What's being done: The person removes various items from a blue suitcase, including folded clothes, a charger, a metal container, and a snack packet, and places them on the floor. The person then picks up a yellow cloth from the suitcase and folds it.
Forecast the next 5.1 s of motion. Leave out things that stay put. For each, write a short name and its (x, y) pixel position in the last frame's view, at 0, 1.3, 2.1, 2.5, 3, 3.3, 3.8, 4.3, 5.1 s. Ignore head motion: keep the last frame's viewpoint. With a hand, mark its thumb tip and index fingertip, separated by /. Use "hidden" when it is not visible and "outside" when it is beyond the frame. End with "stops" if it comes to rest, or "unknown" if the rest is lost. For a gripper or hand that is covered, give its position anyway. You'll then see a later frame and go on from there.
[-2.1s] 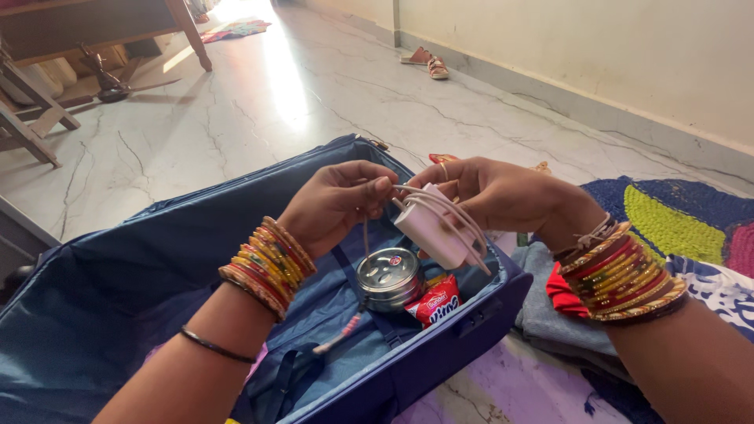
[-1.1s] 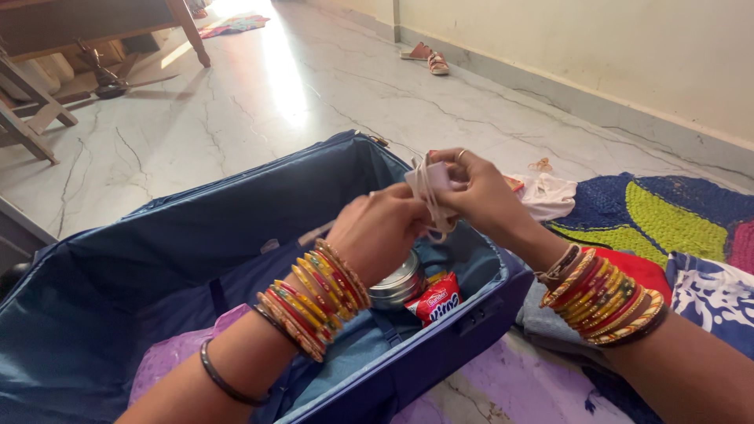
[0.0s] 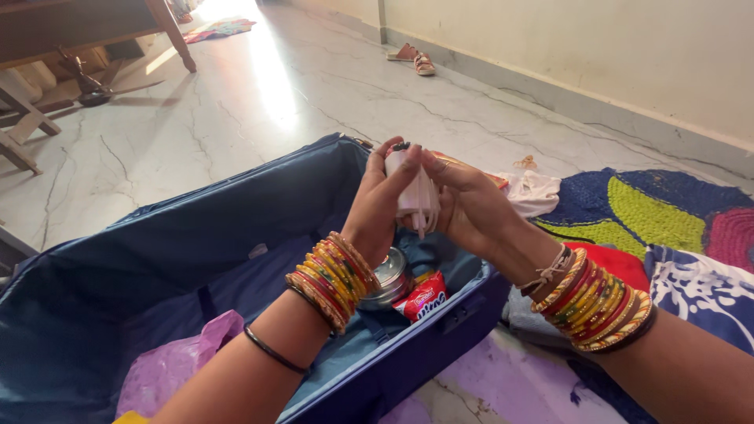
white charger with cable: (411, 186) (506, 199) (634, 241) (633, 283) (633, 288) (633, 303) stops
round steel container: (386, 279) (386, 279) (386, 279) (386, 279) (386, 279) (386, 279) (386, 279) (386, 279) (369, 278)
left hand: (406, 150)/(401, 142) (531, 214)/(500, 164) (665, 254)/(620, 221) (651, 292)/(631, 252) (666, 304)/(629, 248) (652, 301)/(631, 245) (454, 264)/(452, 233) (292, 277)/(292, 262) (331, 289)/(316, 275)
right hand: (434, 153)/(405, 161) (518, 195)/(508, 189) (650, 238)/(665, 243) (648, 285)/(637, 259) (649, 288)/(642, 270) (645, 259)/(646, 252) (496, 245)/(490, 225) (303, 289)/(301, 280) (370, 262)/(392, 253)

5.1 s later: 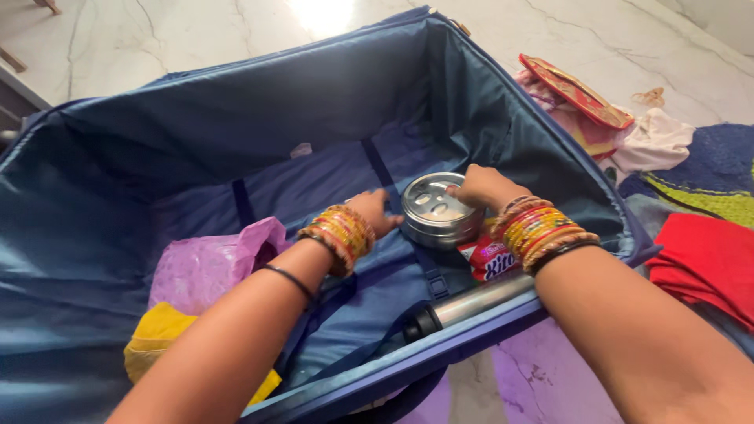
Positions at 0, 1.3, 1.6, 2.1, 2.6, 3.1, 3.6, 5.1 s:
round steel container: (441, 210) (425, 194) (404, 170) (437, 141) (570, 110) outside outside (726, 181)
left hand: (400, 220)/(381, 197) (410, 183)/(386, 191) (387, 160)/(355, 158) (410, 116)/(394, 113) (522, 85)/(508, 94) outside/(687, 63) outside/(724, 105) (709, 201)/(697, 176)
right hand: (447, 191)/(474, 183) (440, 174)/(464, 160) (426, 164)/(441, 146) (473, 113)/(453, 126) (629, 61)/(584, 82) outside outside (702, 205)/(713, 206)

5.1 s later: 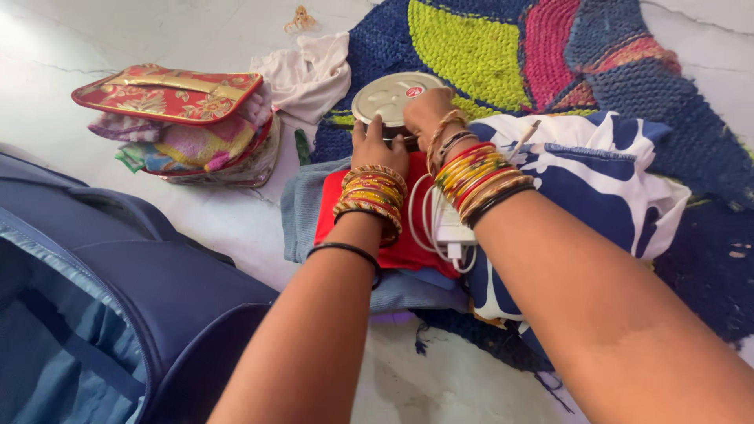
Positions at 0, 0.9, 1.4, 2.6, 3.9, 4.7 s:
round steel container: (398, 106) (404, 152) stops
left hand: (398, 137)/(375, 116) (205, 136)/(195, 137) (61, 375)/(69, 360) (215, 369)/(209, 348) (221, 376)/(210, 358) (224, 353)/(207, 339)
right hand: (417, 122)/(427, 114) (173, 69)/(205, 88) (61, 382)/(81, 363) (207, 365)/(207, 345) (214, 359)/(211, 338) (210, 347)/(216, 332)

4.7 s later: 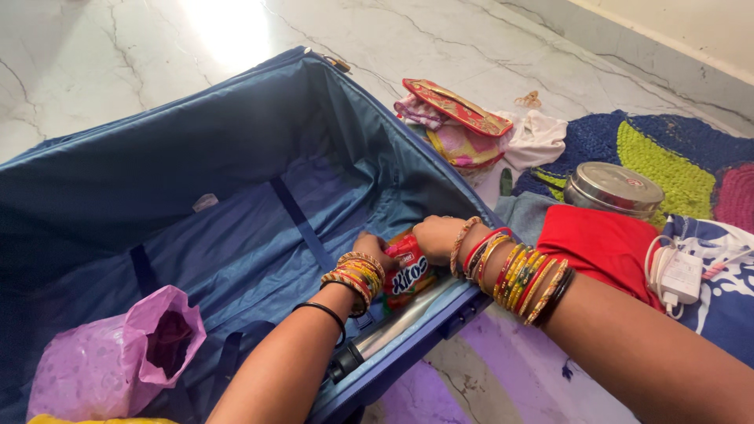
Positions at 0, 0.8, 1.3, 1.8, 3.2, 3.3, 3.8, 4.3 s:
red snack packet: (406, 269) (384, 264) (374, 237) (604, 119) (706, 180) (710, 182) (733, 196) (733, 196)
left hand: (403, 267)/(386, 255) (375, 247)/(375, 236) (364, 217)/(360, 210) (577, 110)/(580, 93) (701, 174)/(722, 163) (704, 173)/(727, 158) (628, 151)/(619, 125) (454, 181)/(450, 173)
right hand: (428, 249)/(427, 244) (405, 265)/(386, 200) (377, 257)/(369, 204) (567, 142)/(600, 77) (670, 197)/(670, 188) (679, 193)/(681, 186) (631, 151)/(652, 136) (467, 180)/(473, 173)

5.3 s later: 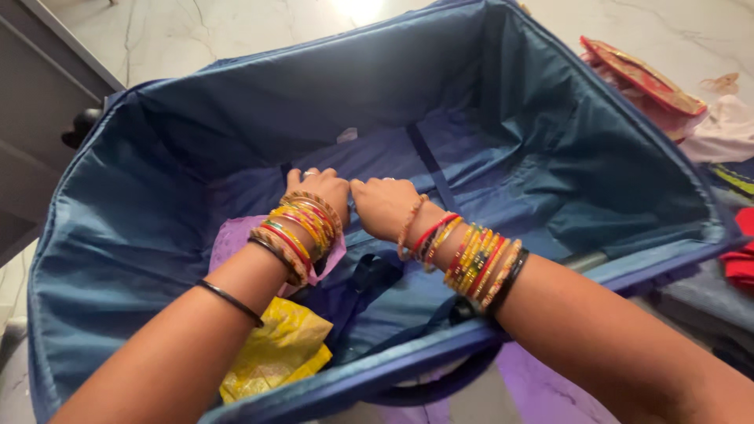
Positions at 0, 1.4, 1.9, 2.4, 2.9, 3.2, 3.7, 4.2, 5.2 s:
yellow cloth: (277, 349) (277, 349) (268, 332) (298, 285) (294, 166) (317, 155) (359, 89) (344, 119) (355, 153)
left hand: (337, 207)/(338, 201) (314, 302)/(323, 292) (292, 313)/(296, 311) (286, 247)/(298, 234) (274, 146)/(281, 127) (295, 151)/(295, 131) (307, 128)/(303, 86) (323, 143)/(307, 92) (363, 197)/(346, 189)
right hand: (367, 206)/(364, 197) (379, 257)/(371, 235) (382, 263)/(369, 239) (364, 229)/(360, 209) (356, 137)/(349, 122) (369, 110)/(362, 103) (379, 12)/outside (383, 69)/(362, 17) (405, 56)/(403, 49)

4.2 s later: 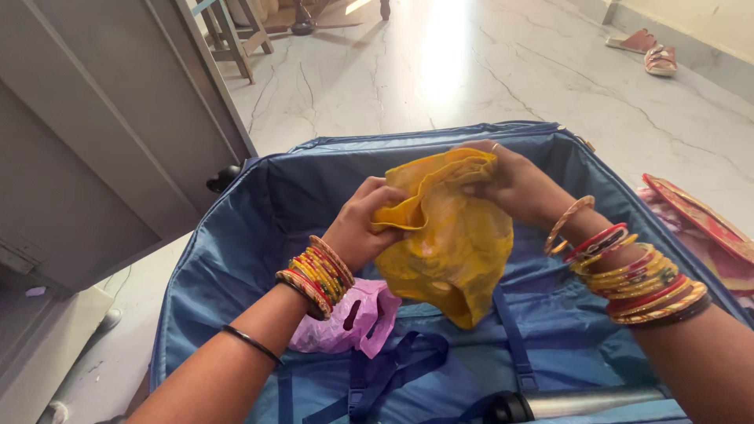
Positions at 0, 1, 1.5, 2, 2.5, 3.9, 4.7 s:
yellow cloth: (445, 236) (453, 257) (461, 260) (439, 278) (434, 295) (420, 289) (420, 289)
left hand: (406, 233)/(405, 196) (427, 282)/(415, 272) (417, 252)/(437, 228) (431, 223)/(433, 220) (423, 217)/(432, 213) (416, 213)/(422, 205) (414, 222)/(417, 233)
right hand: (463, 190)/(454, 154) (482, 184)/(481, 180) (479, 194)/(455, 194) (455, 214)/(446, 190) (437, 229)/(435, 212) (451, 237)/(433, 234) (444, 234)/(427, 232)

